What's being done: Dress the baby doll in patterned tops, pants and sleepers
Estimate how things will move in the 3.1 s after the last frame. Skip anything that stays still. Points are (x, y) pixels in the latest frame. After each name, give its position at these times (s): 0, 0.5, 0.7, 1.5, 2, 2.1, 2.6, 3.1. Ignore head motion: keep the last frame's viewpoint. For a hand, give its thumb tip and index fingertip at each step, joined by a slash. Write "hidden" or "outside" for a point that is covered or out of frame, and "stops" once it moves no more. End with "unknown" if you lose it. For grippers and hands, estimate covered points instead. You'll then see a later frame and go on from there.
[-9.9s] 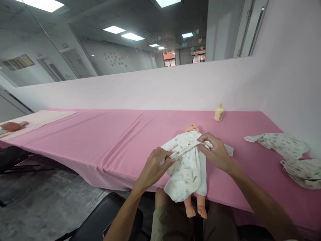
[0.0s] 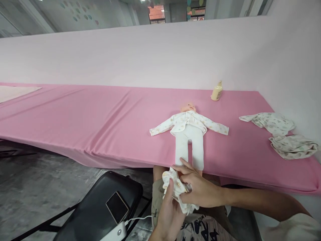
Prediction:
white patterned baby pants: (176, 187) (179, 181) (177, 177) (178, 159) (178, 155) (177, 157) (178, 160) (181, 166)
left hand: (172, 178)/(181, 167) (172, 178)/(179, 163) (172, 180)/(175, 163) (181, 180)/(175, 170) (177, 177)/(171, 168) (179, 180)/(174, 172) (189, 156)/(191, 151) (181, 144)/(177, 146)
right hand: (181, 201)/(179, 198) (188, 174)/(177, 172) (185, 171)/(180, 172) (183, 152)/(186, 153) (181, 146)/(180, 142) (184, 154)/(184, 142) (189, 186)/(193, 174) (194, 206)/(192, 208)

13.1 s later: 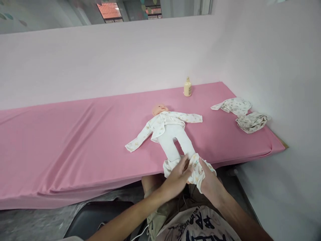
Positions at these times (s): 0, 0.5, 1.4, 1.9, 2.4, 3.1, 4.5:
white patterned baby pants: (193, 169) (184, 167) (189, 162) (189, 162) (189, 160) (192, 157) (188, 164)
left hand: (195, 169)/(192, 155) (195, 176)/(198, 160) (188, 163)/(196, 154) (184, 158)/(191, 155) (187, 162)/(191, 157) (190, 163)/(198, 151) (173, 166)/(173, 163)

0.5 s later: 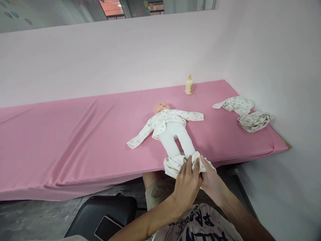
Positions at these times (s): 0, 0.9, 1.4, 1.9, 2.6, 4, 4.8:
white patterned baby pants: (185, 165) (189, 160) (189, 160) (189, 158) (192, 156) (188, 162) (185, 153)
left hand: (195, 174)/(198, 159) (188, 161)/(196, 152) (184, 156)/(191, 153) (188, 160)/(191, 155) (190, 161)/(199, 149) (173, 164)/(174, 160) (165, 143)/(165, 146)

